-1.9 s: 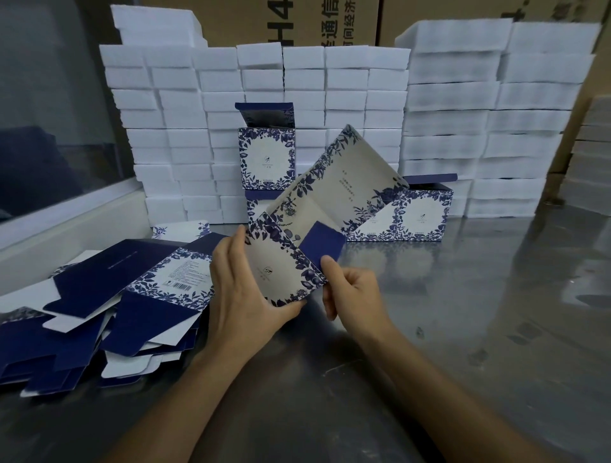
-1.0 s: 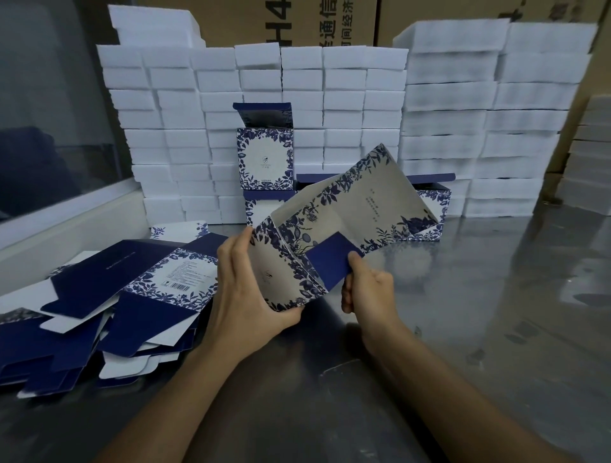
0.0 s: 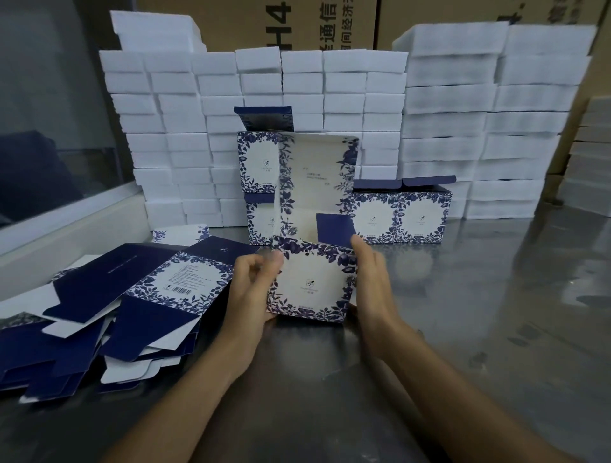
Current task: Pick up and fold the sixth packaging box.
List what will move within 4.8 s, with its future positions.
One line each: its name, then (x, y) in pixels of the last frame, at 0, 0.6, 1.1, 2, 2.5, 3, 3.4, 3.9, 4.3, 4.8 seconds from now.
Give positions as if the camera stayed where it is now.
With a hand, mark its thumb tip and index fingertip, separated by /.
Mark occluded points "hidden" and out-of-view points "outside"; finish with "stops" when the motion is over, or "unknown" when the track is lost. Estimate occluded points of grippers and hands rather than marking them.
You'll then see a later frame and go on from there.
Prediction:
navy and white floral packaging box: (313, 265) (298, 263) (292, 267) (292, 271) (295, 257) (287, 261) (286, 265) (289, 281) (289, 283) (295, 281)
left hand: (284, 250)/(278, 261) (248, 226)/(283, 235) (238, 227)/(241, 221) (276, 250)/(234, 199) (264, 252)/(254, 281) (239, 242)/(245, 273) (230, 244)/(229, 271) (229, 233)/(226, 244) (230, 238)/(254, 260) (259, 248)/(237, 226)
right hand: (356, 236)/(340, 247) (348, 238)/(335, 244) (347, 242)/(330, 251) (339, 242)/(321, 249) (337, 244)/(339, 236) (339, 243)/(329, 240) (344, 243)/(330, 251) (353, 233)/(323, 249) (338, 257)/(339, 257) (353, 242)/(342, 240)

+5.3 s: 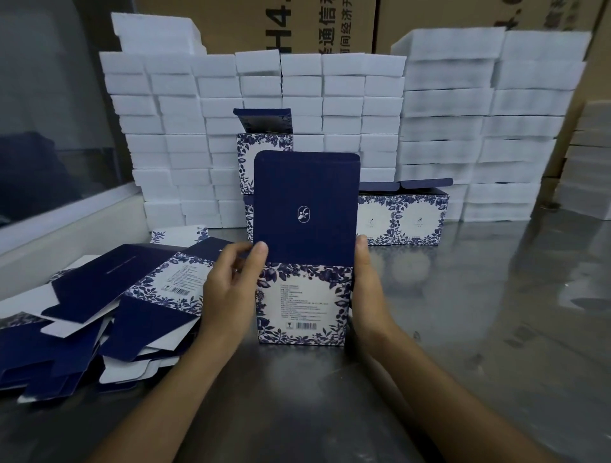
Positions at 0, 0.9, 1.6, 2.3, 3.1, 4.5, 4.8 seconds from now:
navy and white floral packaging box: (305, 286) (307, 278) (309, 279) (314, 278) (300, 275) (308, 277) (310, 278)
left hand: (259, 245)/(263, 248) (281, 260)/(284, 251) (275, 258)/(280, 251) (278, 257)/(282, 251) (300, 273)/(269, 236) (295, 263)/(298, 242) (285, 263)/(293, 244)
right hand: (350, 233)/(314, 235) (316, 255)/(312, 246) (310, 256)/(308, 249) (336, 251)/(337, 257) (338, 265)/(350, 241) (305, 264)/(315, 248) (305, 263)/(316, 248)

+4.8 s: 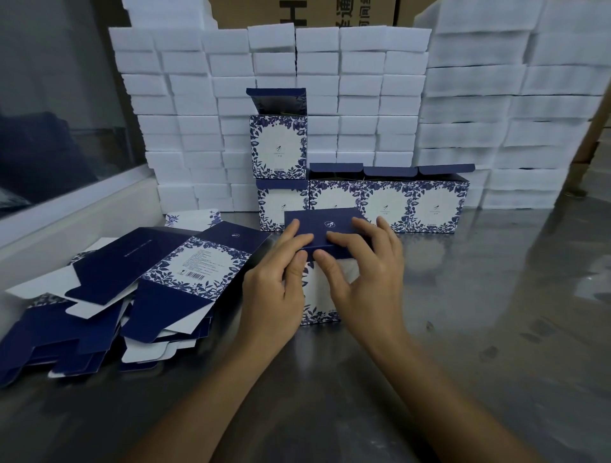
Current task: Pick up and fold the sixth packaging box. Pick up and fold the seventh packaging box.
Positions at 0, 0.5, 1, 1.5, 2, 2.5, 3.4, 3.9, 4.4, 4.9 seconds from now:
navy and white floral packaging box: (325, 267) (330, 270) (329, 268) (325, 263) (332, 257) (352, 132) (335, 149) stops
left hand: (299, 252)/(308, 233) (302, 247)/(309, 240) (298, 244)/(304, 236) (295, 250)/(300, 227) (309, 260)/(309, 226) (288, 282)/(283, 282) (289, 281)/(283, 281) (289, 281)/(282, 282) (290, 281)/(285, 282) (248, 277)/(231, 257)
right hand: (320, 252)/(331, 237) (327, 245)/(322, 242) (344, 242)/(344, 238) (355, 245)/(361, 227) (295, 280)/(362, 216) (319, 156)/(394, 95) (308, 164)/(348, 120) (322, 211)/(335, 194) (388, 253)/(399, 244) (400, 260)/(405, 252)

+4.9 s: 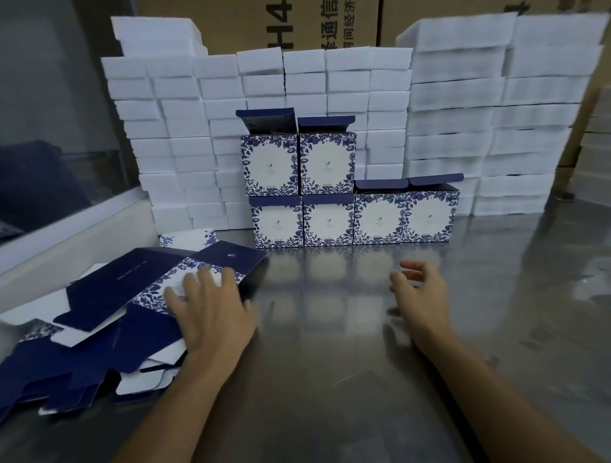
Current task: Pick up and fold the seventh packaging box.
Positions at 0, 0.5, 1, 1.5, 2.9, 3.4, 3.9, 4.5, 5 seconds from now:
navy and white floral packaging box: (167, 291) (165, 276) (272, 256) (301, 245) (317, 267) (300, 259) (319, 270) (301, 267) (317, 261)
left hand: (245, 297)/(227, 277) (218, 299)/(215, 244) (292, 315)/(319, 264) (334, 303)/(340, 274) unknown
right hand: (396, 272)/(400, 264) (391, 271)/(389, 271) (333, 267)/(324, 270) (357, 267)/(349, 261) (322, 286)/(332, 248) (311, 314)/(345, 233) (390, 244)/(376, 248) (367, 292)/(334, 263) (346, 271)/(348, 272)

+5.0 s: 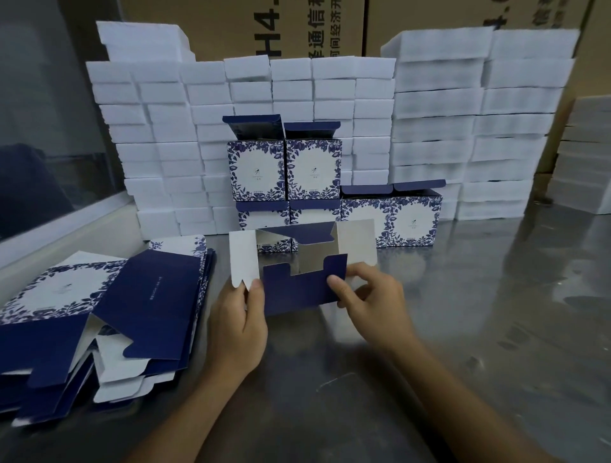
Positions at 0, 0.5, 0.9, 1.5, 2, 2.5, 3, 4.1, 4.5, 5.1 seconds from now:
navy and white floral packaging box: (301, 265) (307, 266) (307, 263) (291, 253) (292, 253) (299, 256) (305, 261) (289, 269) (301, 276) (296, 276)
left hand: (255, 280)/(260, 305) (272, 288)/(266, 318) (281, 290)/(282, 321) (270, 289)/(286, 306) (275, 291)/(293, 314) (279, 292)/(294, 311) (280, 298)/(297, 317) (262, 269)/(260, 256) (287, 277)/(284, 270) (269, 272)/(271, 266)
right hand: (330, 276)/(332, 276) (337, 270)/(350, 265) (338, 269)/(352, 285) (302, 291)/(307, 323) (303, 290)/(307, 329) (330, 275)/(331, 314) (357, 268)/(359, 305) (329, 270)/(323, 241) (334, 269)/(340, 264) (326, 280)/(330, 279)

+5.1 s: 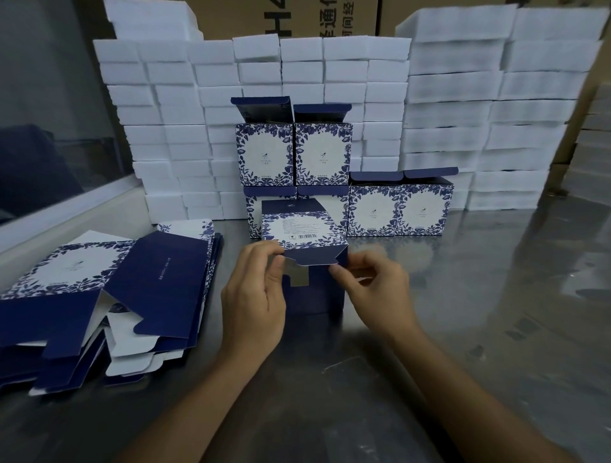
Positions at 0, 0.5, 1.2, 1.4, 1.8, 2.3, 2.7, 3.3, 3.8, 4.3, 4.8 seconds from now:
navy and white floral packaging box: (304, 260) (303, 259) (315, 259) (319, 259) (327, 261) (309, 263) (310, 261) (316, 259) (322, 258) (324, 256) (317, 256)
left hand: (277, 254)/(280, 249) (279, 254)/(282, 250) (290, 257)/(290, 255) (299, 262)/(298, 248) (296, 264)/(292, 246) (271, 260)/(263, 283) (281, 268)/(266, 288) (289, 284)/(270, 305) (291, 292)/(278, 308) (292, 301)/(282, 307) (284, 265)/(286, 237)
right hand: (333, 265)/(338, 264) (335, 275)/(339, 274) (330, 267)/(351, 223) (341, 252)/(340, 240) (361, 239)/(351, 237) (336, 249)/(337, 252) (343, 245)/(338, 251) (350, 243)/(344, 248) (358, 238)/(351, 248) (362, 250)/(353, 243) (345, 249)/(342, 245)

